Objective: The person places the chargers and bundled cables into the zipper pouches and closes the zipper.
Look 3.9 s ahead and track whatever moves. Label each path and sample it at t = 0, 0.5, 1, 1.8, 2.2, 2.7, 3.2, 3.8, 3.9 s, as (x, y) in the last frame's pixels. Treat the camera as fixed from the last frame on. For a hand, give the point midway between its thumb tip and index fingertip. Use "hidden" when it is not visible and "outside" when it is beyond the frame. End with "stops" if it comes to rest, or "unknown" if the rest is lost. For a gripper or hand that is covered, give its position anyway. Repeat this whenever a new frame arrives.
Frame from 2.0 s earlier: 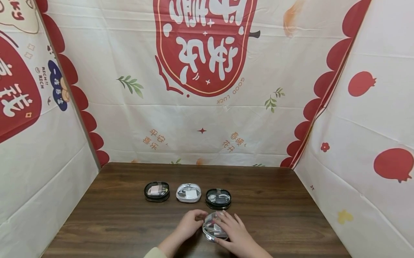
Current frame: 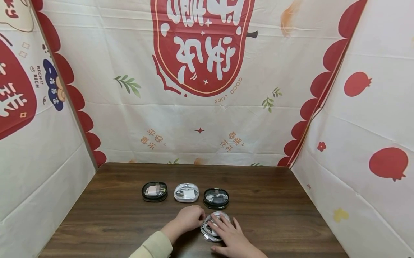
left hand: (209, 222) (208, 220) (209, 219) (206, 227) (206, 229) (206, 232) (204, 224) (200, 222) (200, 224)

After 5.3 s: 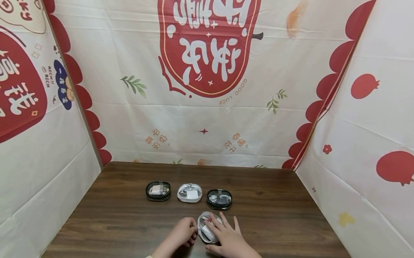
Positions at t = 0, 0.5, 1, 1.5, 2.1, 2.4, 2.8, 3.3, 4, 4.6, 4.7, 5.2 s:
right hand: (212, 234) (210, 233) (208, 235) (208, 234) (211, 232) (214, 236) (215, 240) (211, 237) (210, 238) (210, 238) (210, 238) (214, 244)

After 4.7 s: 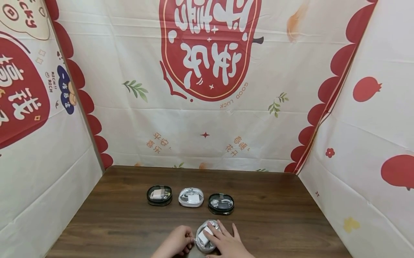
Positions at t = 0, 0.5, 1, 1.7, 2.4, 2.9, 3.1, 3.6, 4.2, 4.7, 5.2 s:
left hand: (200, 242) (199, 234) (204, 230) (205, 232) (203, 238) (203, 246) (204, 248) (199, 235) (202, 226) (202, 231) (203, 235)

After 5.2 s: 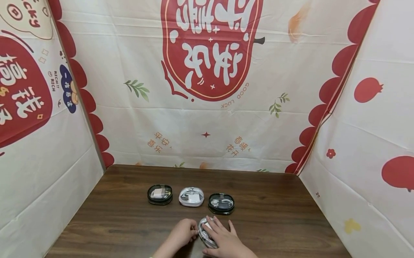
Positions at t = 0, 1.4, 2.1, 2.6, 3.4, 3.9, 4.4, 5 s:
clear gray-trimmed zipper pouch with white charger: (210, 233) (211, 233) (211, 231) (211, 231) (221, 235) (229, 236) (237, 233) (246, 225)
left hand: (203, 234) (204, 235) (213, 240) (212, 235) (221, 229) (227, 229) (233, 228) (242, 224)
right hand: (208, 237) (218, 224) (222, 227) (224, 235) (234, 231) (240, 233) (248, 231) (258, 224)

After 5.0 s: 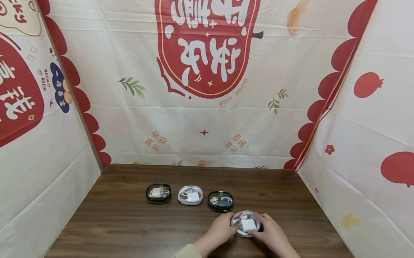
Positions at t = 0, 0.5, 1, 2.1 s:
clear gray-trimmed zipper pouch with white charger: (245, 223) (248, 214) (250, 206) (249, 199)
left hand: (241, 222) (246, 216) (248, 211) (245, 204)
right hand: (257, 222) (260, 213) (262, 205) (262, 197)

